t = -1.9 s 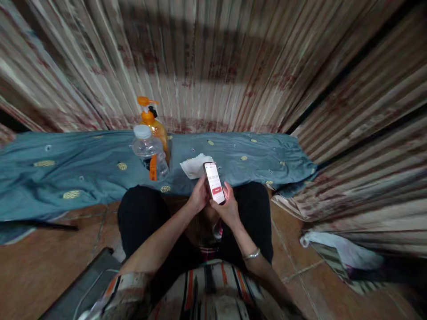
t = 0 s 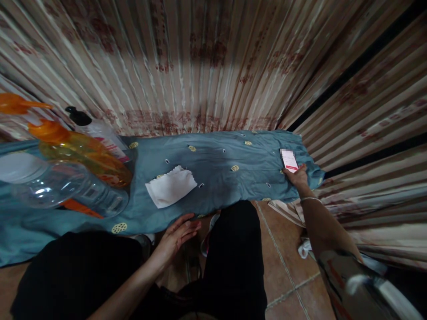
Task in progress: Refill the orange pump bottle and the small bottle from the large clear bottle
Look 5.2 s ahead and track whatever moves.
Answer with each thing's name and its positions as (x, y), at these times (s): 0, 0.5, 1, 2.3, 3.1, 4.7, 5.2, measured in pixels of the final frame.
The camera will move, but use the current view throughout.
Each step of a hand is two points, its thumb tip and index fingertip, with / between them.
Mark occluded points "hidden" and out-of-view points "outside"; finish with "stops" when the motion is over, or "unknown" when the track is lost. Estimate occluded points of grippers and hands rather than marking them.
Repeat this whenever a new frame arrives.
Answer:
white paper tissue: (171, 187) (171, 187) (171, 187) (181, 188) (182, 188) (152, 210) (152, 210)
large clear bottle with orange label: (70, 188) (70, 188) (70, 188) (70, 188) (96, 191) (88, 196) (82, 190)
white bottle cap: (18, 167) (18, 167) (18, 167) (18, 167) (67, 165) hidden outside
left hand: (190, 221)/(194, 216) (192, 222)/(195, 215) (181, 213)/(179, 203) (120, 221)/(28, 214) (121, 192)/(85, 182) (111, 192)/(69, 179) (112, 194)/(70, 183)

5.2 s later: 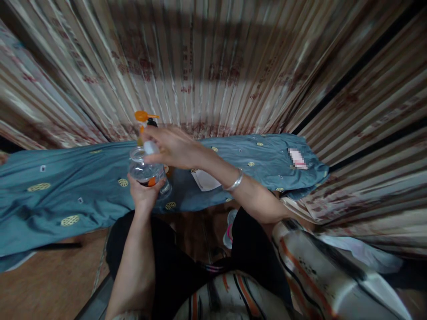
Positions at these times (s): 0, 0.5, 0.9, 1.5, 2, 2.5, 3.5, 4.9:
white bottle cap: (150, 148) (227, 166) (251, 171) stops
translucent orange bottle: (162, 165) (162, 165) (162, 165) (162, 165) (159, 154) (198, 151) (198, 176) (194, 177)
orange pump head with tube: (143, 121) (143, 121) (143, 121) (143, 121) (144, 127) (199, 117) (201, 150) (194, 150)
left hand: (165, 178)/(139, 169) (164, 177)/(139, 168) (165, 179)/(137, 166) (166, 180)/(136, 168) (167, 181)/(136, 168) (170, 190)/(109, 171) (206, 192)/(193, 175) (204, 192)/(189, 175)
right hand: (135, 156)/(134, 145) (240, 166)/(242, 165) (249, 171)/(252, 169) (159, 141)/(161, 127) (137, 142)/(142, 137) (185, 129)/(191, 122) (189, 167)/(191, 152) (188, 167)/(189, 157)

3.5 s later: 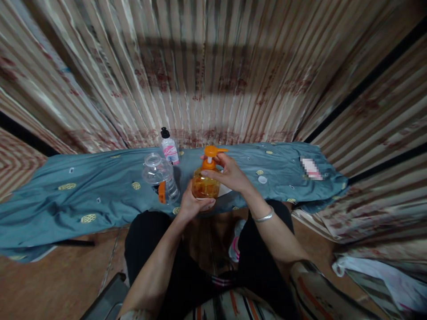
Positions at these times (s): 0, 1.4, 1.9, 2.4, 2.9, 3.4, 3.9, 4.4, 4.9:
orange pump head with tube: (210, 157) (205, 157) (205, 159) (206, 158) (205, 156) (248, 98) (329, 86) (260, 133) (246, 154)
right hand: (198, 173)/(201, 158) (198, 173)/(198, 163) (197, 172)/(199, 156) (196, 172)/(204, 156) (195, 171)/(201, 161) (234, 117)/(236, 115) (309, 101)/(297, 104) (251, 134)/(253, 128) (248, 158)/(242, 154)

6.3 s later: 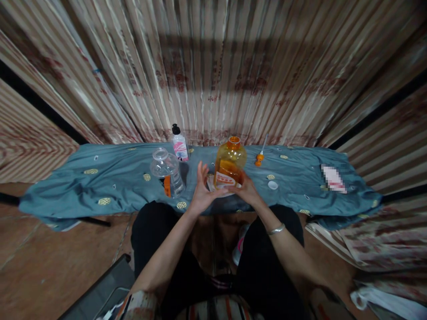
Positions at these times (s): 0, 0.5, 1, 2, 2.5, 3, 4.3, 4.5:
large clear bottle with orange label: (167, 173) (167, 175) (169, 172) (193, 175) (202, 187) (209, 169) (191, 171) (193, 172)
left hand: (227, 190)/(204, 164) (183, 192)/(153, 181) (174, 182)/(168, 179) (206, 202)/(193, 185) (209, 219)/(198, 195) (183, 178)/(205, 180) (170, 185)/(178, 181) (171, 186)/(178, 182)
right hand: (224, 187)/(229, 171) (224, 184)/(233, 174) (225, 185)/(233, 175) (234, 188)/(238, 179) (191, 202)/(202, 158) (199, 170)/(213, 143) (223, 172)/(230, 159) (221, 173)/(230, 157)

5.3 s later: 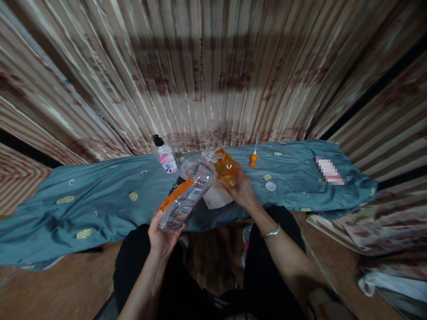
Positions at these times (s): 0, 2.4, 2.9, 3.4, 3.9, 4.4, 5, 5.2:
large clear bottle with orange label: (189, 191) (182, 190) (183, 185) stops
left hand: (162, 210)/(169, 201) (158, 211)/(161, 200) (166, 214)/(156, 193) (171, 211)/(161, 193) (167, 205)/(160, 191) (165, 203)/(159, 191) (164, 204)/(157, 186) (164, 204)/(155, 186)

